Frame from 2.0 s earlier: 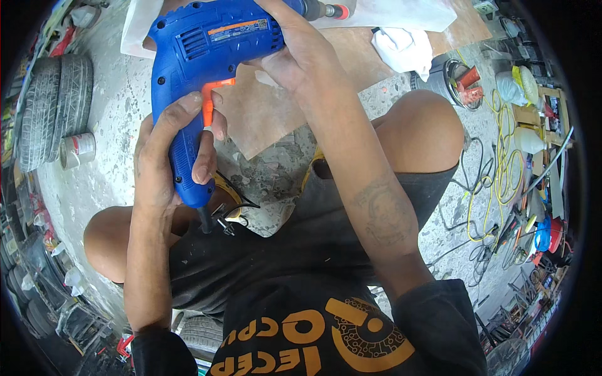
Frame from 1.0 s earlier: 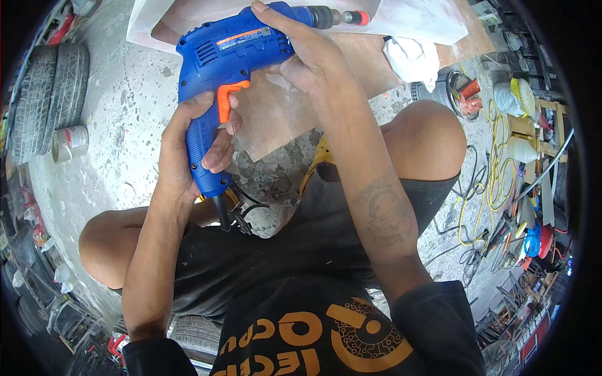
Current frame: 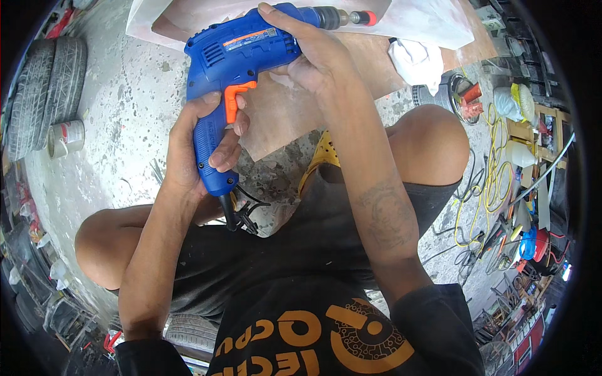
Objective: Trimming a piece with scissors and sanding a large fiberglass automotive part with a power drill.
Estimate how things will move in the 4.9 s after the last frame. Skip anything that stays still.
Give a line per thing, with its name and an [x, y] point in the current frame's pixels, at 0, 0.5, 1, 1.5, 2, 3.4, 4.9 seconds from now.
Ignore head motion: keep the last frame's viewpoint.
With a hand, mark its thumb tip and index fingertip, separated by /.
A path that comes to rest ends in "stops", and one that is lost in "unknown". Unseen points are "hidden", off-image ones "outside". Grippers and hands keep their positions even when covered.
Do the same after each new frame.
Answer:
left hand: [212, 91]/[242, 101] [215, 89]/[243, 101] [215, 92]/[244, 105] [219, 92]/[250, 103] [219, 98]/[248, 108] [220, 102]/[249, 111] [224, 90]/[252, 102]

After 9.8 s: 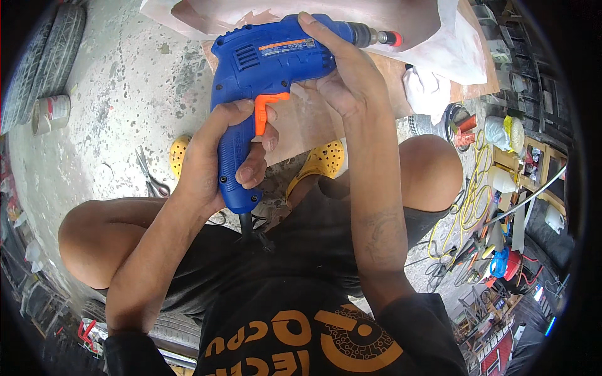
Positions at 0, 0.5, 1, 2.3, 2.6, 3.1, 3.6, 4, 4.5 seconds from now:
blue power drill with sanding attachment: [262, 68] [264, 73] [265, 72] [270, 74] [268, 70] [270, 74] [274, 77] [273, 82] [273, 82]
left hand: [242, 100]/[269, 115] [246, 106]/[273, 121] [248, 106]/[271, 120] [254, 111]/[279, 125] [255, 112]/[281, 122] [254, 114]/[276, 126] [259, 118]/[282, 131] [257, 121]/[280, 135] [255, 123]/[282, 137]
right hand: [304, 19]/[302, 25] [305, 23]/[302, 27] [304, 21]/[303, 25] [309, 23]/[307, 26] [304, 16]/[301, 20] [308, 20]/[305, 26] [315, 25]/[307, 28] stops

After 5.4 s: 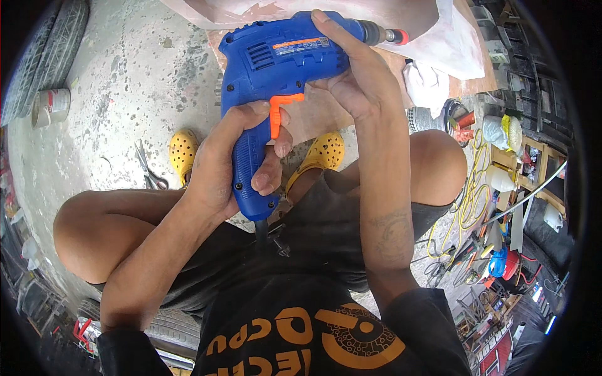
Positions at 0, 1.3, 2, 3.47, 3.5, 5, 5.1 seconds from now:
blue power drill with sanding attachment: [277, 67] [274, 67] [280, 64] [284, 77] [284, 77] stops
left hand: [260, 103]/[284, 121] [258, 103]/[284, 117] [265, 96]/[286, 116] [272, 112]/[294, 126] [272, 112]/[294, 126] [280, 117]/[296, 135] [280, 115]/[298, 132]
right hand: [320, 14]/[309, 18] [315, 15]/[305, 22] [322, 14]/[307, 20] [321, 24]/[312, 25] stops

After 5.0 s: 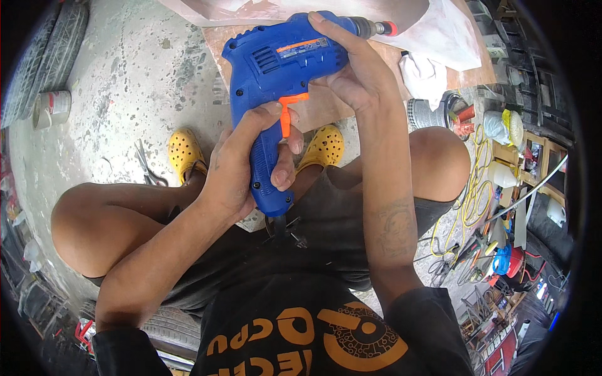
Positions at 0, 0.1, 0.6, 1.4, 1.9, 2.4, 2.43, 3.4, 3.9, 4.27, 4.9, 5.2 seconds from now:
blue power drill with sanding attachment: [282, 68] [283, 65] [282, 65] [278, 62] [279, 58] [277, 63] [276, 62] [271, 40] [274, 29] [296, 14] outside outside
left hand: [274, 104]/[292, 124] [274, 102]/[293, 120] [272, 100]/[292, 121] [267, 95]/[292, 110] [267, 91]/[290, 109] [267, 90]/[290, 110] [267, 90]/[290, 110] [263, 72]/[287, 89] [257, 61]/[272, 79] [267, 62]/[261, 72] outside [353, 6]/outside
right hand: [315, 18]/[308, 20] [315, 16]/[309, 18] [316, 15]/[308, 18] [313, 14]/[307, 18] [313, 11]/[307, 18] [310, 13]/[304, 20] [311, 12]/[305, 19] outside outside outside [430, 0]/outside [433, 10]/outside

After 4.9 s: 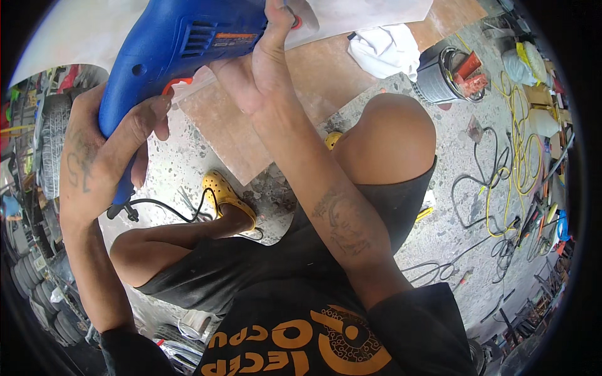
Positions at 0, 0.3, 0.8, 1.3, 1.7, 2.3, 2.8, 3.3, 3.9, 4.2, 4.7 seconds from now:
blue power drill with sanding attachment: [193, 49] [185, 61] [166, 171] [175, 198] [171, 197] [160, 208] [158, 212] [174, 146] [180, 53] [194, 41] [205, 39]
left hand: [157, 102]/[156, 103] [150, 126]/[148, 121] [191, 231]/[186, 198] [195, 251]/[193, 218] [193, 250]/[190, 218] [183, 255]/[179, 224] [182, 256]/[179, 227] [177, 216]/[187, 195] [172, 97]/[151, 128] [184, 84]/[156, 110] [194, 87]/[159, 110]
right hand: outside [268, 4]/[204, 2] [179, 169]/[188, 135] [277, 72]/[294, 24] [260, 68]/[277, 33] [227, 111]/[223, 74] [224, 156]/[198, 133] [202, 67]/[174, 104] outside/[201, 9] outside/[208, 0] outside

